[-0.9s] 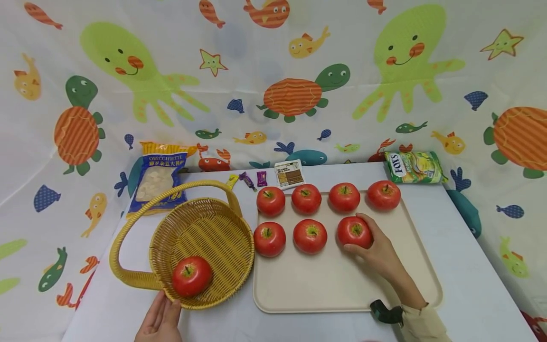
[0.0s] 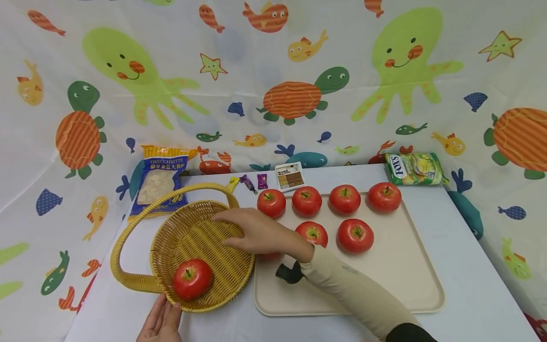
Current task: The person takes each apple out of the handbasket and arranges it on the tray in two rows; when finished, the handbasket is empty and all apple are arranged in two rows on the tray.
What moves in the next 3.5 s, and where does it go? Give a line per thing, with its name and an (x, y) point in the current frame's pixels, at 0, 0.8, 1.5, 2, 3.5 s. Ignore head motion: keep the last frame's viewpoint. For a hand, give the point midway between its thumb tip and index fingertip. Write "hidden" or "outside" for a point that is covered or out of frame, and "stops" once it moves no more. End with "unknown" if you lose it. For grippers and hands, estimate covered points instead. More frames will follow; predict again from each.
red apple: (193, 279) (190, 281) (188, 278) (209, 251) hidden
right hand: (211, 233) (182, 283) (179, 282) (197, 251) unknown

